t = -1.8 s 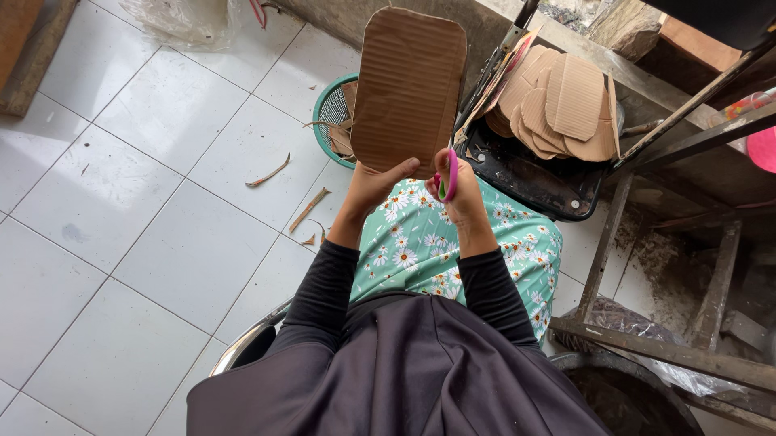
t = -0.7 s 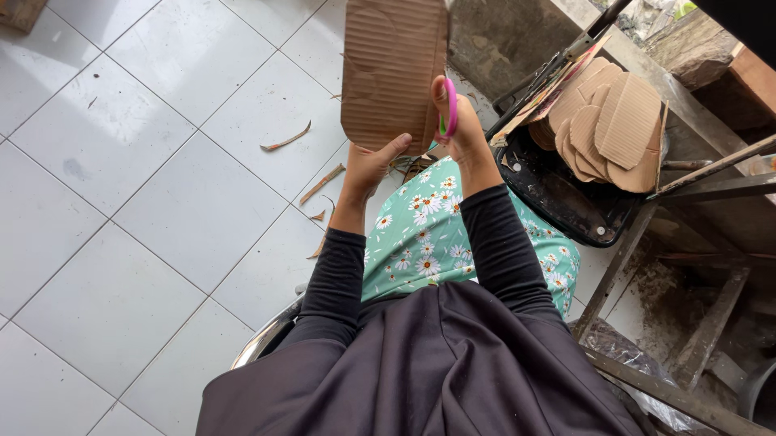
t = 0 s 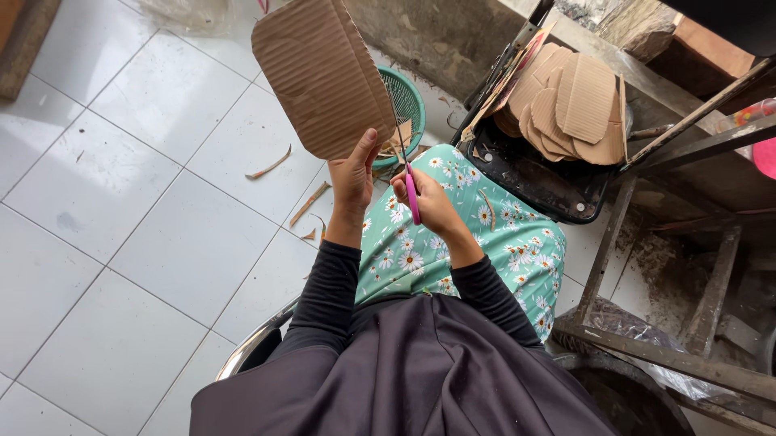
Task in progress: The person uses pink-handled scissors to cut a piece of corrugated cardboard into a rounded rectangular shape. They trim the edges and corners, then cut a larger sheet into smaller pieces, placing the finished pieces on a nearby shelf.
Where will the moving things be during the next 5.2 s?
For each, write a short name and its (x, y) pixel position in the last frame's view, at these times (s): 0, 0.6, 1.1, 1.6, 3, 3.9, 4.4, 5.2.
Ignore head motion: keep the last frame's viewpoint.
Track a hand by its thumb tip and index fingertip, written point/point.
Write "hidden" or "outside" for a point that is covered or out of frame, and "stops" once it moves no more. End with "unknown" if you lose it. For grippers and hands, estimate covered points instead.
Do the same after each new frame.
pink-handled scissors: (406, 170) (408, 167) (409, 155) (417, 137) (388, 105) (400, 97) (452, 147) (442, 182)
rounded cardboard piece: (324, 78) (331, 82) (350, 88) (363, 82) (343, 83) (323, 87) (340, 68) (375, 99)
left hand: (371, 134)/(360, 118) (373, 143)/(365, 128) (380, 145)/(374, 132) (391, 139)/(389, 127) (370, 132)/(367, 122) (356, 124)/(352, 117) (362, 127)/(373, 123) (426, 147)/(424, 146)
right hand: (395, 181)/(392, 185) (398, 180)/(398, 189) (401, 157)/(392, 174) (408, 139)/(402, 161) (381, 107)/(383, 125) (388, 107)/(383, 119) (429, 160)/(425, 159) (432, 191)/(418, 185)

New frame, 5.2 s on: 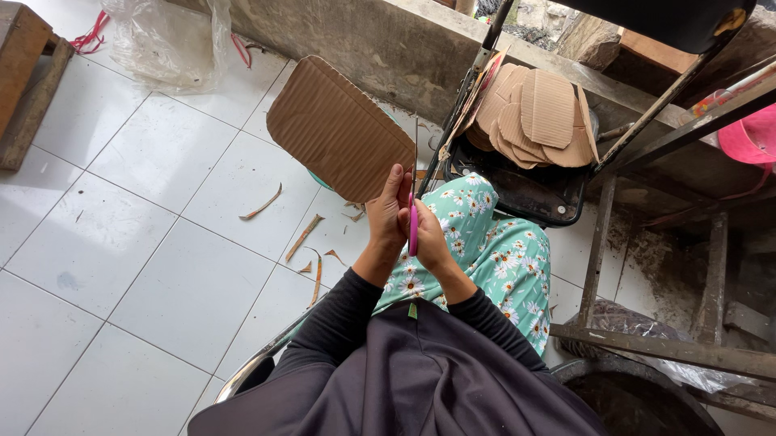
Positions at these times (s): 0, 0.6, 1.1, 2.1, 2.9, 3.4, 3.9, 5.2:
pink-handled scissors: (413, 200) (410, 196) (407, 196) (471, 172) (457, 179) (421, 190) (418, 193) (468, 193)
rounded cardboard piece: (341, 130) (327, 101) (327, 101) (409, 134) (372, 109) (335, 112) (334, 125) (391, 102)
left hand: (394, 169)/(394, 168) (382, 159)/(378, 149) (375, 159)/(374, 151) (383, 211)/(380, 200) (323, 154)/(325, 143) (389, 183)/(376, 146) (389, 153)/(390, 147) (410, 153)/(410, 150)
right hand: (404, 210)/(392, 205) (402, 207)/(399, 220) (398, 209)/(395, 221) (454, 182)/(448, 183) (445, 193)/(445, 202) (410, 205)/(406, 210) (403, 211)/(406, 216) (480, 193)/(439, 211)

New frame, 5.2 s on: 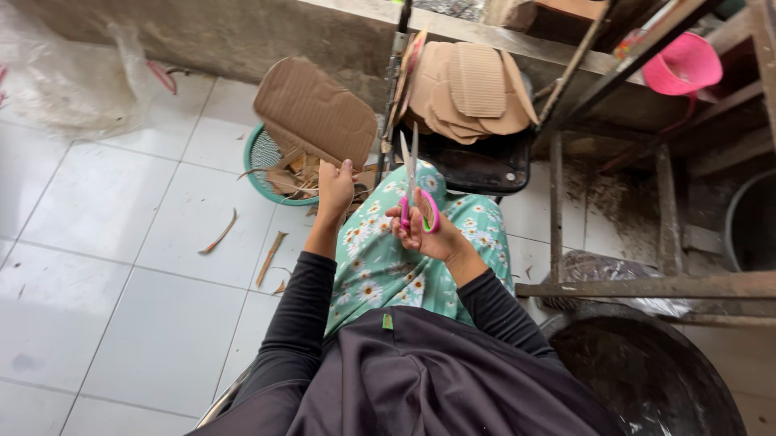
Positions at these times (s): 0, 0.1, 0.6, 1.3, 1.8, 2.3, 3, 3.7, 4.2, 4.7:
pink-handled scissors: (412, 188) (443, 193) (505, 250) (513, 276) (530, 283) (485, 263) (511, 221) (498, 218) (392, 275) (404, 275)
rounded cardboard piece: (315, 113) (349, 98) (448, 75) (484, 99) stops
large creased cardboard sheet: hidden hidden outside outside (755, 94) (477, 31) (457, 151) (367, 124) (260, 105) (335, 113)
left hand: (350, 159)/(350, 155) (369, 145)/(360, 132) (431, 100)/(420, 80) outside outside (348, 103)/(344, 67) (426, 260)/(438, 235) (354, 204)/(356, 194) (341, 208)/(330, 196) (372, 224)/(363, 207)
right hand: (423, 186)/(388, 212) (445, 195)/(415, 216) (501, 249)/(477, 258) (505, 272)/(486, 275) (517, 283)/(498, 283) (478, 270)/(453, 267) (473, 214)/(482, 224) (489, 227)/(466, 219) (384, 307)/(373, 291) (413, 302)/(380, 295)

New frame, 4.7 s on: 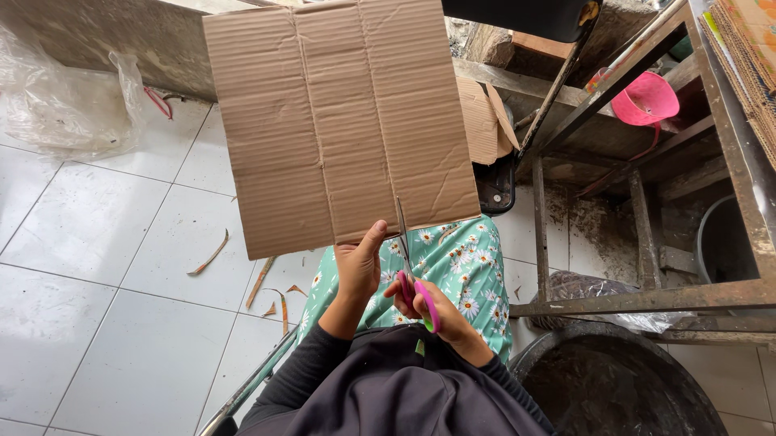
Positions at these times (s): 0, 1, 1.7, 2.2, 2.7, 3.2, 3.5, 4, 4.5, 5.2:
pink-handled scissors: (410, 274) (409, 270) (417, 259) (416, 254) (435, 250) (437, 242) (435, 242) (439, 232) (402, 271) (428, 258)
large creased cardboard sheet: (344, 124) (313, 123) (353, 122) (346, 121) (387, 137) (401, 132) (405, 131) (399, 128) (336, 110) (388, 118)
left hand: (379, 226)/(370, 211) (381, 229)/(374, 219) (397, 236)/(393, 228) (400, 237)/(399, 232) (413, 240)/(417, 239) (414, 250)/(421, 246) (412, 250)/(420, 253) (414, 254)/(424, 252) (367, 222)/(364, 206) (383, 242)/(391, 235)
right hand: (420, 297)/(386, 295) (408, 285)/(398, 296) (417, 273)/(397, 278) (411, 272)/(402, 279) (426, 259)/(414, 276) (435, 251)/(412, 253) (424, 250)/(417, 274) (433, 241)/(426, 253) (408, 283)/(378, 285) (444, 277)/(404, 284)

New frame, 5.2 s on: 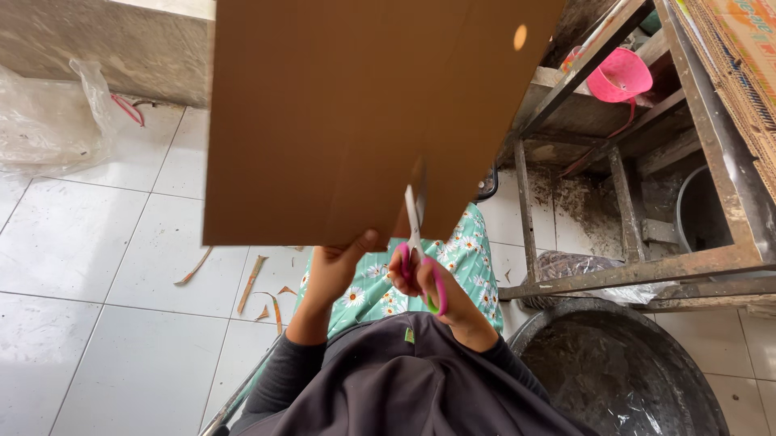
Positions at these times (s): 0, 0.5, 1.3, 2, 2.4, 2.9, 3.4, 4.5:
pink-handled scissors: (416, 245) (435, 228) (436, 223) (445, 257) (443, 239) (436, 233) (440, 225) (442, 224)
large creased cardboard sheet: (364, 107) (392, 121) (397, 122) (386, 143) (387, 142) (367, 145) (382, 152) (388, 165)
left hand: (370, 233)/(378, 225) (399, 257)/(410, 244) (396, 257)/(403, 244) (293, 196)/(260, 172) (292, 208)/(274, 199) (291, 214)/(268, 211) (305, 219)/(279, 214) (308, 224)/(286, 218)
right hand: (433, 261)/(394, 272) (422, 238)/(418, 244) (428, 235)/(412, 235) (457, 286)/(426, 242) (426, 251)/(420, 229) (423, 245)/(415, 251) (423, 234)/(411, 233) (425, 233)/(414, 238)

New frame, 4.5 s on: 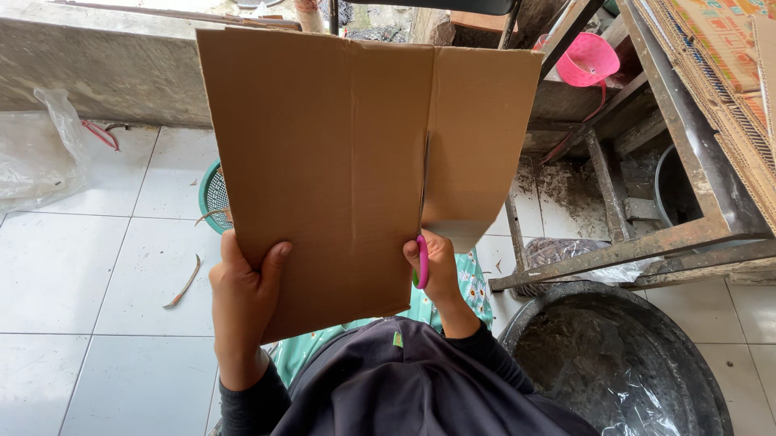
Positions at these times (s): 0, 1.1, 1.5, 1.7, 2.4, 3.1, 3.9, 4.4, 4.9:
pink-handled scissors: (421, 228) (428, 207) (431, 199) (429, 198) (431, 190) (409, 162) (444, 206) (413, 232) (387, 268)
large creased cardboard sheet: (358, 176) (365, 190) (360, 198) (358, 196) (352, 201) (330, 203) (256, 152) (306, 170) (245, 215)
left hand: (282, 241)/(260, 237) (301, 241)/(273, 233) (311, 244)/(285, 233) (311, 244)/(286, 232) (308, 244)/(285, 231) (291, 229)/(269, 227) (238, 211)/(245, 205) (231, 212)/(239, 210) (176, 161)/(175, 181)
right hand: (404, 239)/(394, 244) (419, 218)/(420, 237) (421, 204)/(420, 222) (418, 203)/(421, 226) (425, 196)/(424, 222) (398, 166)/(416, 196) (426, 220)/(415, 212) (399, 248)/(391, 245) (386, 294)/(382, 290)

